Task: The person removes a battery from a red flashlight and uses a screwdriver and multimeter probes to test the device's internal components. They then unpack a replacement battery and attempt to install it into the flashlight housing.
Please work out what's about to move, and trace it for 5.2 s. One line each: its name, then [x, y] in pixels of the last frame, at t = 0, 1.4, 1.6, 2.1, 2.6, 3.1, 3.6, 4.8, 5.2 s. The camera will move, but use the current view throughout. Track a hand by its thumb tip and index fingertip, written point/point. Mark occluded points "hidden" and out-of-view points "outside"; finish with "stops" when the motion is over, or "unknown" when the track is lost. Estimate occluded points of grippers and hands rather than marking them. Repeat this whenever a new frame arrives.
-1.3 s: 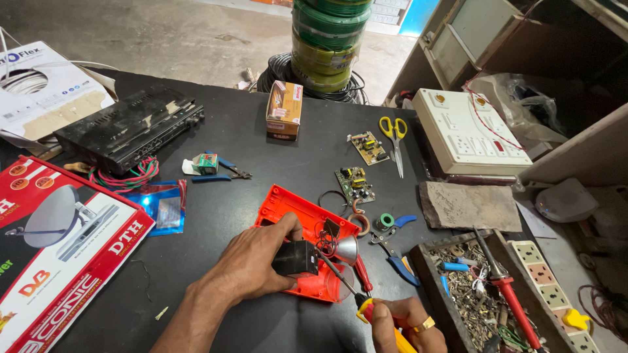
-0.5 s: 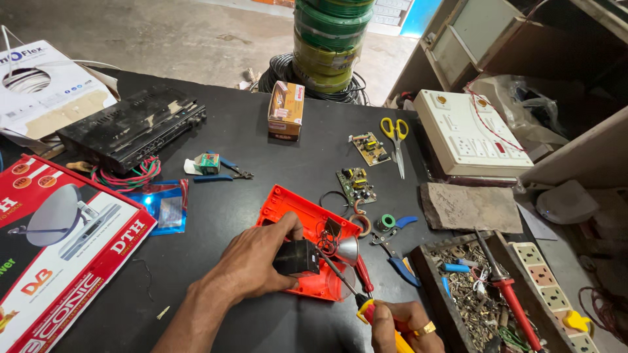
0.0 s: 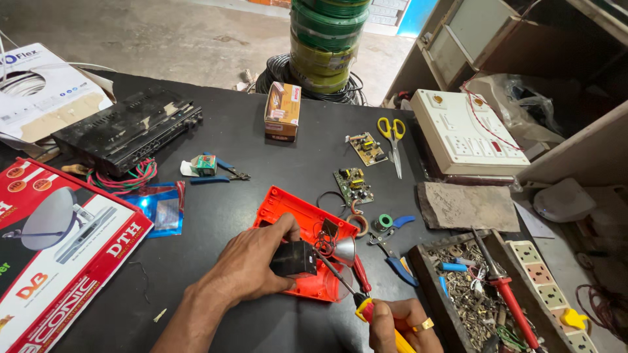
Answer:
yellow and red soldering iron: [365, 307] [368, 307] [369, 308] [368, 308] [369, 313] [386, 294] [374, 305] stops
right hand: [381, 306]/[378, 316] [383, 305]/[381, 316] [384, 305]/[381, 315] [384, 305]/[382, 316] [388, 308]/[383, 316] [405, 296]/[400, 300] [393, 301]/[390, 312] stops

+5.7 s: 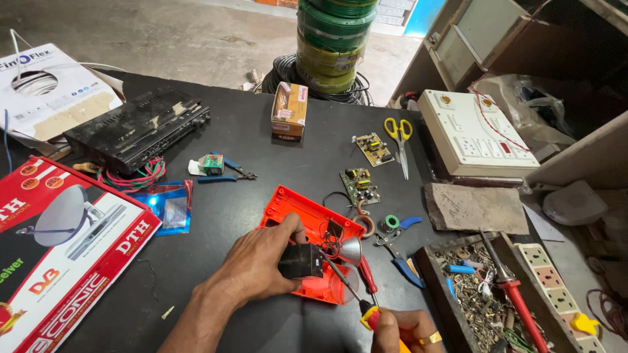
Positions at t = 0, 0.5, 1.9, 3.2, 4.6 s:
right hand: [386, 311]/[384, 320] [377, 318]/[379, 323] [378, 320]/[380, 325] [394, 320]/[397, 327] [383, 319]/[383, 324]

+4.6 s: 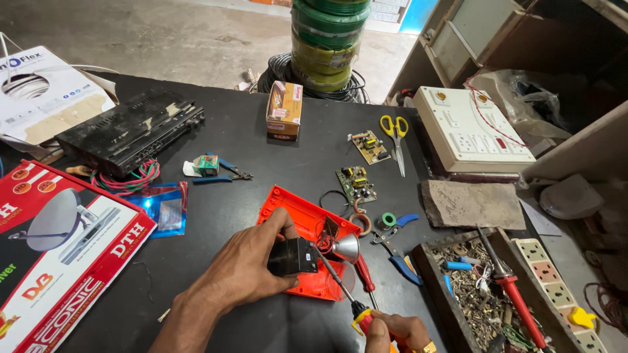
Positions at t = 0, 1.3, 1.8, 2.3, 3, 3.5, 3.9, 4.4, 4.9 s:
right hand: [380, 317]/[380, 322] [377, 314]/[376, 320] [376, 313]/[375, 319] [372, 318]/[374, 321] [373, 318]/[374, 321] [369, 320]/[371, 321] [366, 317]/[367, 321] stops

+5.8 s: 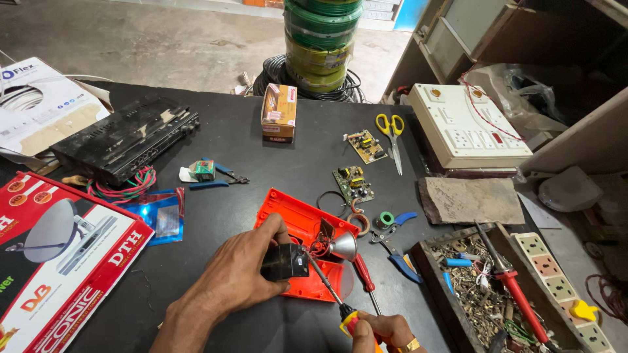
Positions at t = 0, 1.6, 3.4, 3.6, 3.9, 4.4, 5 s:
black rectangular battery: [286, 262] [278, 262] [196, 238] [199, 240] [205, 240] stops
yellow and red soldering iron: [350, 318] [369, 314] hidden [416, 276] [426, 283] [487, 274] [493, 275]
left hand: [287, 288]/[280, 235] [277, 286]/[271, 237] [218, 265]/[213, 220] [218, 269]/[215, 220] [232, 259]/[205, 203] [234, 219]/[202, 184] [245, 218]/[213, 185]
right hand: [364, 317]/[366, 321] [388, 316]/[387, 319] unknown

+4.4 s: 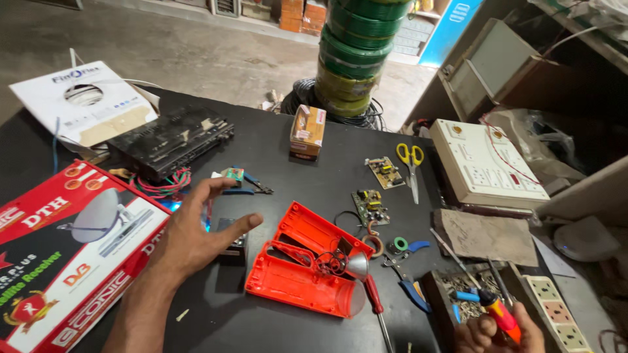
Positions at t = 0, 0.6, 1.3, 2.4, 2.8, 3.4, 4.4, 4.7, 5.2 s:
yellow and red soldering iron: [496, 308] [501, 311] [493, 310] [469, 321] stops
open red flashlight housing: [307, 262] [307, 262] [307, 262] [307, 262] [307, 262] [307, 262] [316, 234] [310, 232] [310, 232]
small green and white carton: hidden hidden hidden [527, 237] [481, 281] outside [298, 278] stops
left hand: [258, 222]/[231, 186] [269, 223]/[242, 188] [266, 220]/[242, 189] [101, 285]/[56, 262] [131, 268]/[85, 242] [234, 216]/[214, 194] [300, 316]/[294, 251] [303, 304]/[300, 254] [303, 301]/[303, 254]
right hand: [519, 307]/[488, 321] [524, 310]/[494, 303] [517, 311]/[496, 311] [524, 227]/[546, 228] unknown

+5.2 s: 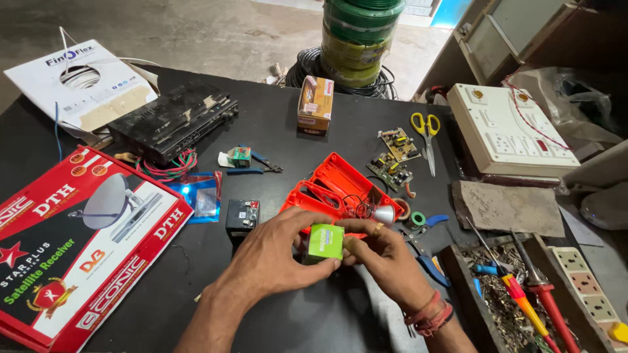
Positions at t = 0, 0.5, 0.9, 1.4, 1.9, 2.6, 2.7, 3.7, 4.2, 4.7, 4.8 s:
small green and white carton: [325, 243] [327, 238] [328, 242] [323, 244] [318, 246] [320, 249] [321, 249] [326, 252] [343, 257] [365, 234] [367, 233]
black replacement battery: hidden hidden hidden hidden hidden [326, 252] [329, 253] [330, 251] [357, 250] hidden hidden
left hand: [333, 267]/[330, 221] [344, 246]/[331, 225] [341, 253]/[325, 225] [327, 262]/[323, 224] [299, 230]/[311, 218] [318, 241]/[312, 219] [319, 244]/[313, 220] [325, 290]/[328, 222] [344, 286]/[353, 194] [373, 270]/[354, 208] [373, 271]/[356, 210]
right hand: [349, 240]/[339, 227] [347, 244]/[337, 228] [336, 272]/[334, 227] [322, 274]/[320, 237] [318, 273]/[324, 227] [343, 283]/[332, 271] [345, 280]/[337, 270] [349, 261]/[339, 230] [363, 245]/[346, 224] [407, 219]/[354, 211] [414, 214]/[355, 211]

